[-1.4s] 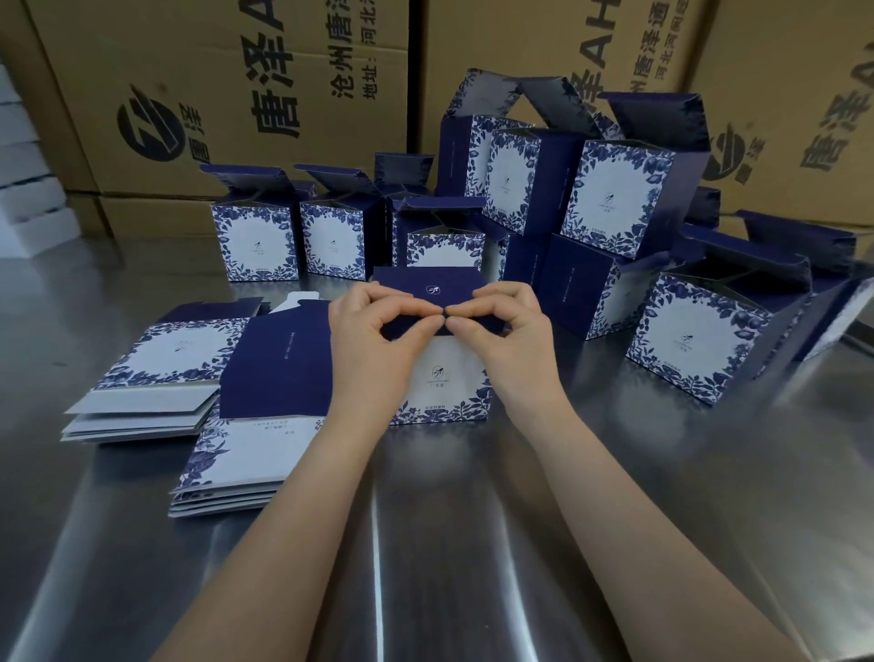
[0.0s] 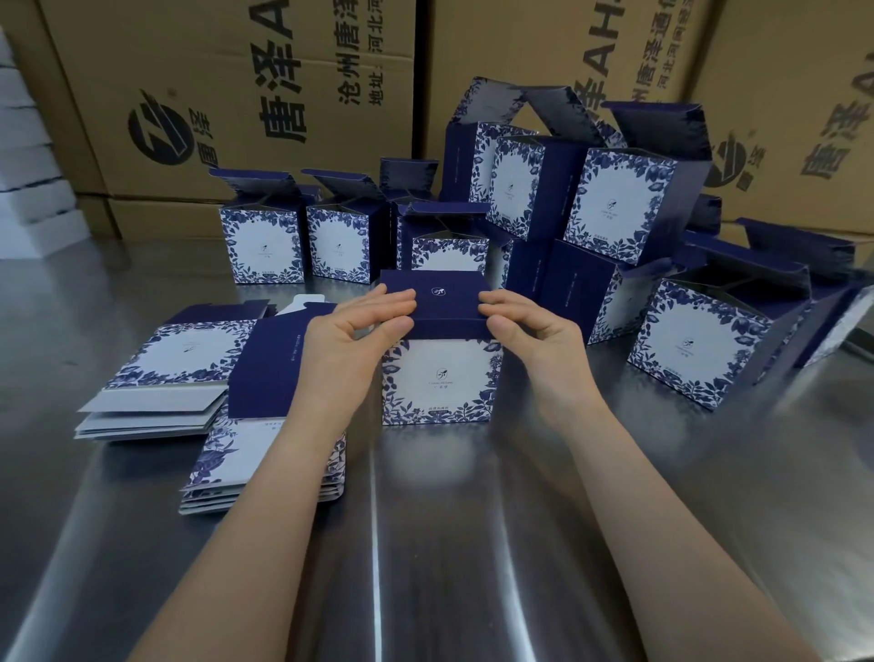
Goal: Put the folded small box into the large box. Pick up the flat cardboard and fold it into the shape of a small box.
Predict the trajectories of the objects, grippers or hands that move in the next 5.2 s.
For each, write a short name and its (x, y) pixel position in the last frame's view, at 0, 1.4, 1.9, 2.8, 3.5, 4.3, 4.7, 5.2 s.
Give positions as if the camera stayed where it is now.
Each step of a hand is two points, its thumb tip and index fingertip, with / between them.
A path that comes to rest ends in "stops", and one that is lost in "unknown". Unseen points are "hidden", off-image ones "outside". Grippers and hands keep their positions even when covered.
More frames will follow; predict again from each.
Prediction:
navy floral small box: (438, 348) (471, 333) (514, 319) (555, 298) (564, 288) (574, 289) stops
navy floral foldable cardboard carton: (254, 371) (254, 371) (254, 371) (254, 371) (254, 371) (272, 368) (331, 364) (387, 352)
left hand: (406, 320)/(411, 293) (422, 334)/(414, 288) (453, 377)/(482, 346) (475, 404)/(502, 399) (402, 336)/(420, 313) (364, 391)/(343, 360) (416, 365)/(395, 342) (455, 358)/(434, 347)
right hand: (486, 319)/(481, 307) (442, 343)/(435, 310) (491, 332)/(496, 302) (570, 303)/(573, 283) (537, 313)/(561, 251) (465, 375)/(441, 373) (444, 350)/(432, 343) (460, 355)/(438, 341)

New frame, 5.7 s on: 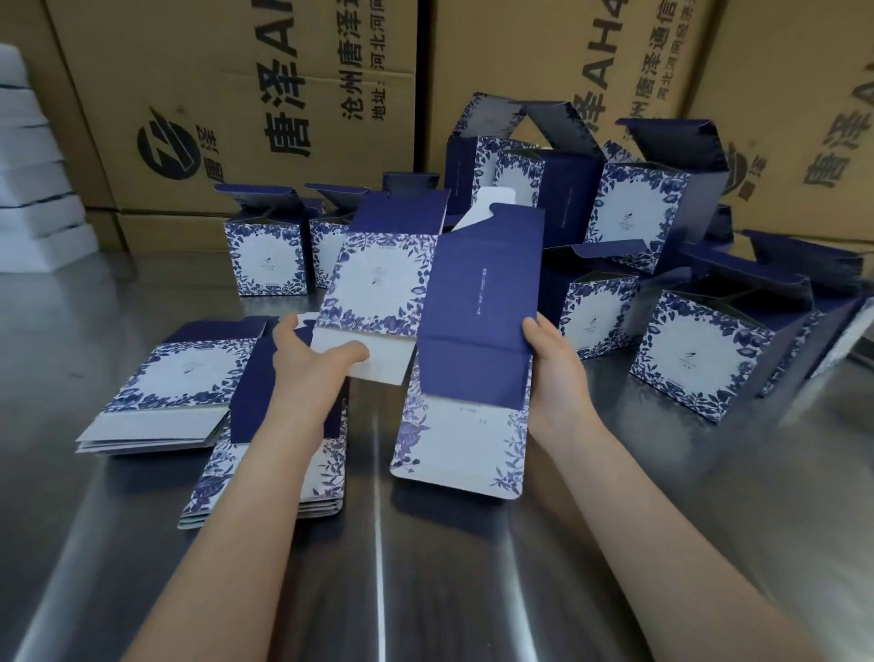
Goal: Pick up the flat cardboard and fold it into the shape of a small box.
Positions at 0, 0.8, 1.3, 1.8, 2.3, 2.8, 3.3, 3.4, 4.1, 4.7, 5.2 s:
navy floral foldable cardboard carton: (440, 321) (466, 256) (530, 264) (443, 283) (427, 276) (418, 276) (429, 277) (431, 281) (430, 280) (443, 286) (446, 288)
left hand: (363, 348)/(298, 313) (375, 341)/(343, 273) (442, 357)/(453, 299) (401, 357)/(426, 351) unknown
right hand: (517, 324)/(499, 306) (521, 304)/(496, 281) (523, 307)/(491, 301) (476, 337)/(488, 268) (434, 326)/(445, 274) (434, 323)/(439, 269) (447, 318)/(467, 262) (464, 309)/(492, 258) (486, 301)/(518, 245) (515, 302)/(529, 279) (520, 311)/(505, 279)

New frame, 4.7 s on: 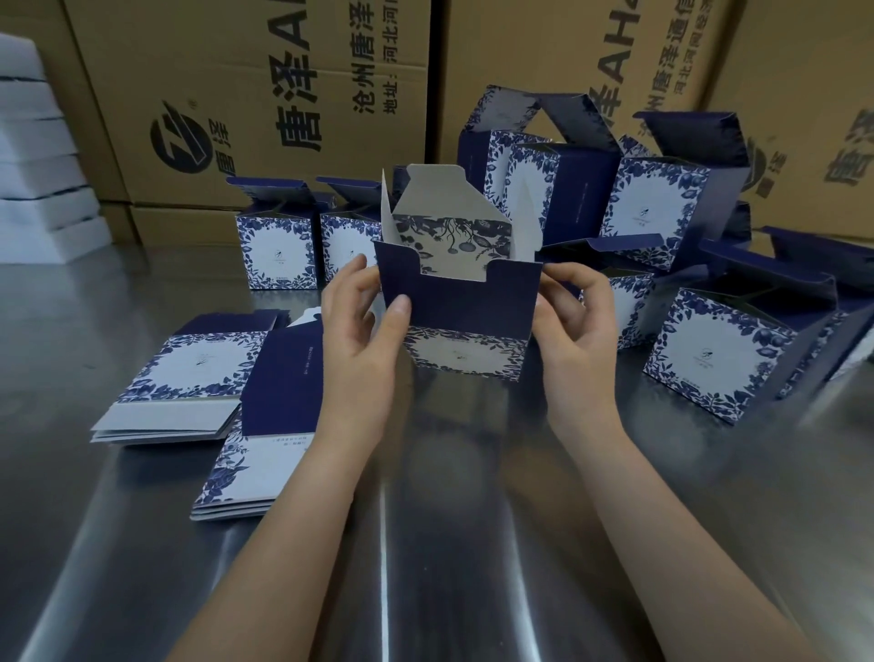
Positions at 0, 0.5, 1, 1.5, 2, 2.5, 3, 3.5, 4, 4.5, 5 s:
navy floral foldable cardboard carton: (459, 280) (461, 282) (457, 283) (460, 285) (472, 290) (492, 300) (492, 308) (482, 318) (468, 337) (461, 346) (460, 354)
left hand: (402, 299)/(397, 271) (402, 296)/(395, 267) (399, 303)/(369, 262) (404, 315)/(409, 289) (405, 321)/(396, 270) (431, 340)/(446, 302) (434, 347)/(453, 308) (439, 321)/(428, 314) (412, 302)/(404, 287) (394, 296)/(401, 293) (387, 291)/(394, 291)
right hand: (530, 297)/(545, 274) (535, 306)/(520, 273) (537, 305)/(552, 255) (529, 312)/(557, 257) (526, 323)/(507, 277) (539, 299)/(541, 247) (563, 304)/(543, 245) (520, 311)/(529, 251) (509, 302)/(532, 255) (514, 299)/(530, 262) (515, 301)/(525, 273)

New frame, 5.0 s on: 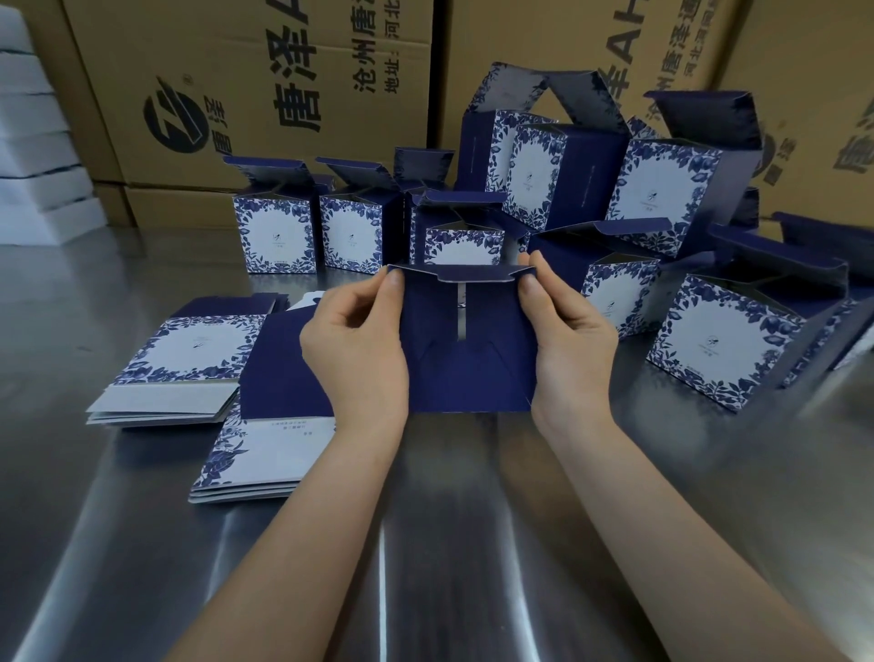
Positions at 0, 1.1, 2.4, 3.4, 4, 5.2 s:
navy floral foldable cardboard carton: (463, 337) (460, 333) (465, 305) (471, 291) (477, 291) (482, 307)
left hand: (389, 272)/(396, 271) (389, 279)/(389, 267) (401, 282)/(386, 253) (406, 285)/(385, 243) (415, 295)/(396, 242) (429, 307)/(439, 248)
right hand: (520, 284)/(531, 255) (519, 284)/(524, 267) (519, 284)/(530, 245) (526, 288)/(537, 232) (529, 309)/(539, 234) (538, 297)/(525, 246)

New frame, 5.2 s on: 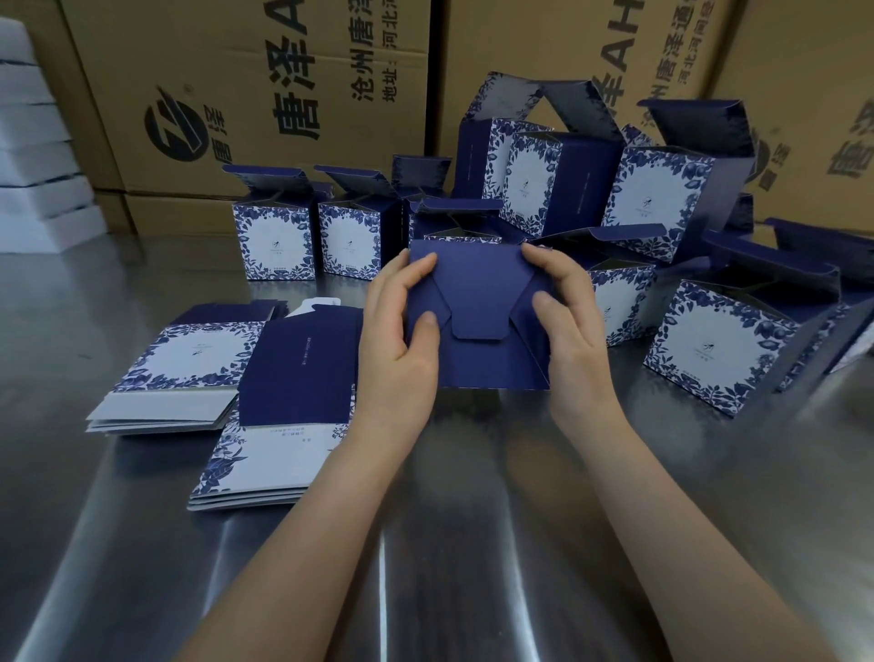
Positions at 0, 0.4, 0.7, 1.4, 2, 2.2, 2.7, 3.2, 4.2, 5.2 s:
navy floral foldable cardboard carton: (478, 314) (479, 316) (468, 326) (462, 339) (470, 356) (467, 359) (467, 361) (464, 362) (456, 348) (470, 342)
left hand: (426, 314)/(436, 257) (446, 312)/(415, 245) (443, 302)/(404, 245) (448, 312)/(417, 252) (442, 297)/(433, 272) (434, 296)/(439, 284) (441, 301)/(448, 290) (452, 307)/(456, 297) (413, 289)/(413, 283) (445, 316)/(417, 247)
right hand: (533, 304)/(521, 254) (490, 311)/(545, 232) (482, 322)/(525, 249) (463, 339)/(507, 261) (502, 299)/(506, 280) (500, 305)/(507, 292) (492, 306)/(492, 292) (479, 314)/(481, 296) (486, 316)/(496, 270) (472, 327)/(518, 262)

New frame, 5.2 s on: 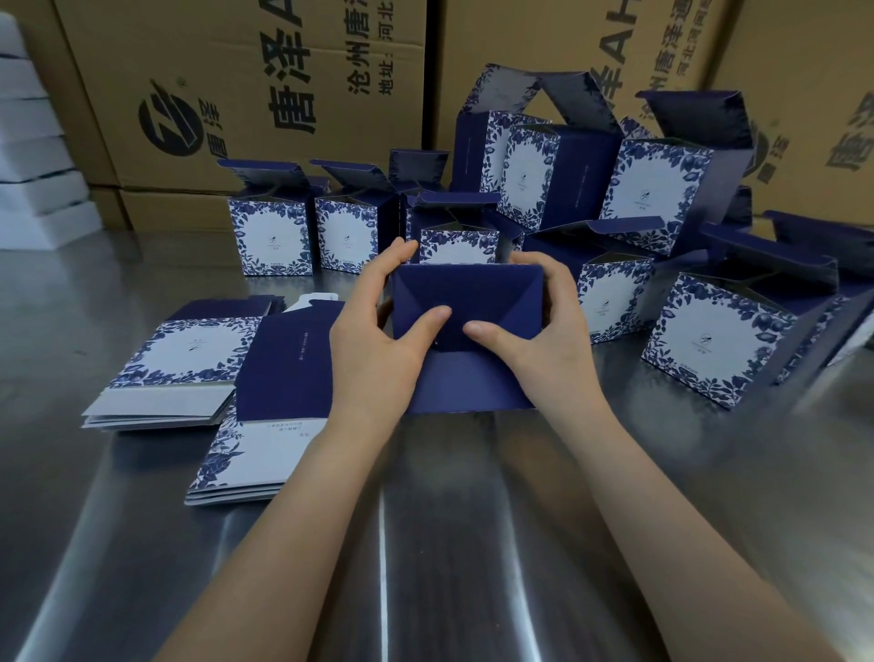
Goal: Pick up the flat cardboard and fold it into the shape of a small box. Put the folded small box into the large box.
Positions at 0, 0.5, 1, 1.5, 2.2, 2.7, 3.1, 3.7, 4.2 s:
navy floral foldable cardboard carton: (467, 336) (467, 339) (464, 336) (464, 337) (444, 310) (458, 275) (465, 272) (448, 268) (470, 268)
left hand: (442, 309)/(413, 240) (437, 309)/(409, 241) (442, 314)/(400, 227) (438, 312)/(408, 239) (447, 306)/(462, 244) (319, 282)/(313, 245) (408, 283)/(453, 280) (384, 297)/(396, 285) (411, 317)/(399, 270)
right hand: (469, 320)/(515, 255) (464, 323)/(511, 261) (480, 308)/(507, 260) (480, 308)/(508, 264) (472, 324)/(500, 257) (545, 272)/(516, 268) (587, 272)/(527, 264) (576, 294)/(573, 260) (489, 331)/(448, 316)

